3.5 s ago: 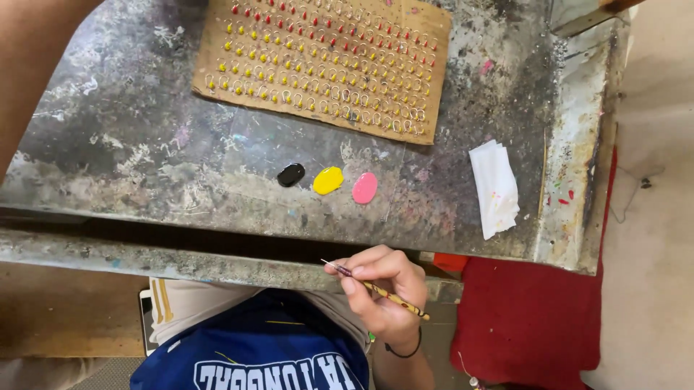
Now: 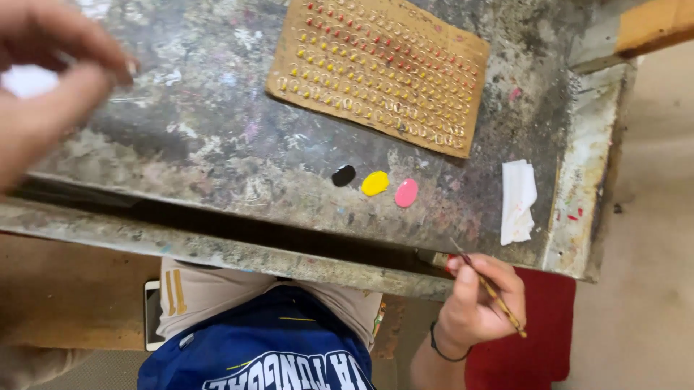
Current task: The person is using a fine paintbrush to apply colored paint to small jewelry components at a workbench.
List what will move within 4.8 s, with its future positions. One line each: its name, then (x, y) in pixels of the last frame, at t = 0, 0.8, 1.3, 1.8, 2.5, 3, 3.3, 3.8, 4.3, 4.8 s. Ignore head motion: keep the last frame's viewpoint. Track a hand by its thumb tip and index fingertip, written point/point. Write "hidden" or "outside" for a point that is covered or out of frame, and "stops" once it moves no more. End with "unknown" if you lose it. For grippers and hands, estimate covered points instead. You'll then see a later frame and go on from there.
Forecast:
fine paintbrush with yellow patterned handle: (490, 290) (441, 220) (441, 219) (424, 285) (355, 276) stops
small metal jewelry piece: (131, 68) (296, 247) (297, 245) (303, 240) stops
left hand: (110, 66)/(123, 70) (287, 243)/(289, 248) stops
right hand: (471, 264)/(477, 262) (412, 200)/(414, 202) (413, 199)/(414, 201) (403, 271)/(414, 269) (328, 260)/(345, 264) stops

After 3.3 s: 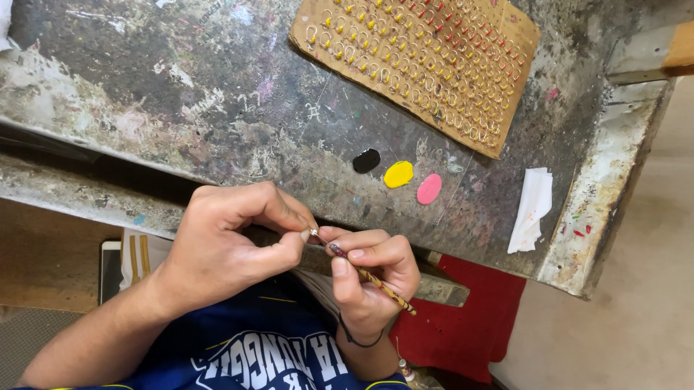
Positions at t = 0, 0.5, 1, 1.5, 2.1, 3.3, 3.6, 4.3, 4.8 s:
fine paintbrush with yellow patterned handle: (368, 276) (368, 276) (369, 276) (369, 277) (463, 231) (367, 276) (366, 276) (541, 281) (533, 281)
right hand: (339, 256)/(357, 261) (339, 255)/(358, 262) (340, 257)/(358, 260) (342, 258)/(359, 262) (439, 206)/(441, 206) (335, 259)/(353, 264) (333, 259)/(350, 264) (542, 248)/(542, 265) (527, 253)/(535, 256)

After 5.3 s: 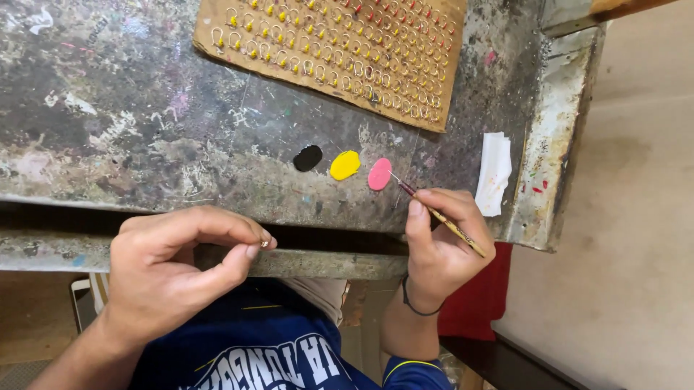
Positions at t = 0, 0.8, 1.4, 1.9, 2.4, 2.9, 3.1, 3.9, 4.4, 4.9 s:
fine paintbrush with yellow patterned handle: (439, 217) (436, 208) (358, 275) (333, 271) stops
right hand: (418, 197)/(421, 197) (415, 192)/(420, 190) (339, 267)/(339, 260) (299, 257)/(317, 261) stops

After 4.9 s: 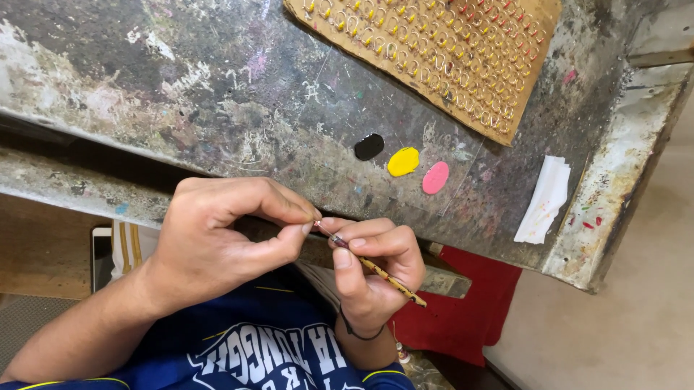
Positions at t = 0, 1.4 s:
fine paintbrush with yellow patterned handle: (373, 266) (534, 262)
small metal jewelry piece: (317, 223) (326, 257)
left hand: (308, 220)/(302, 227) (311, 249)/(325, 257)
right hand: (340, 246)/(359, 251) (533, 239)/(541, 245)

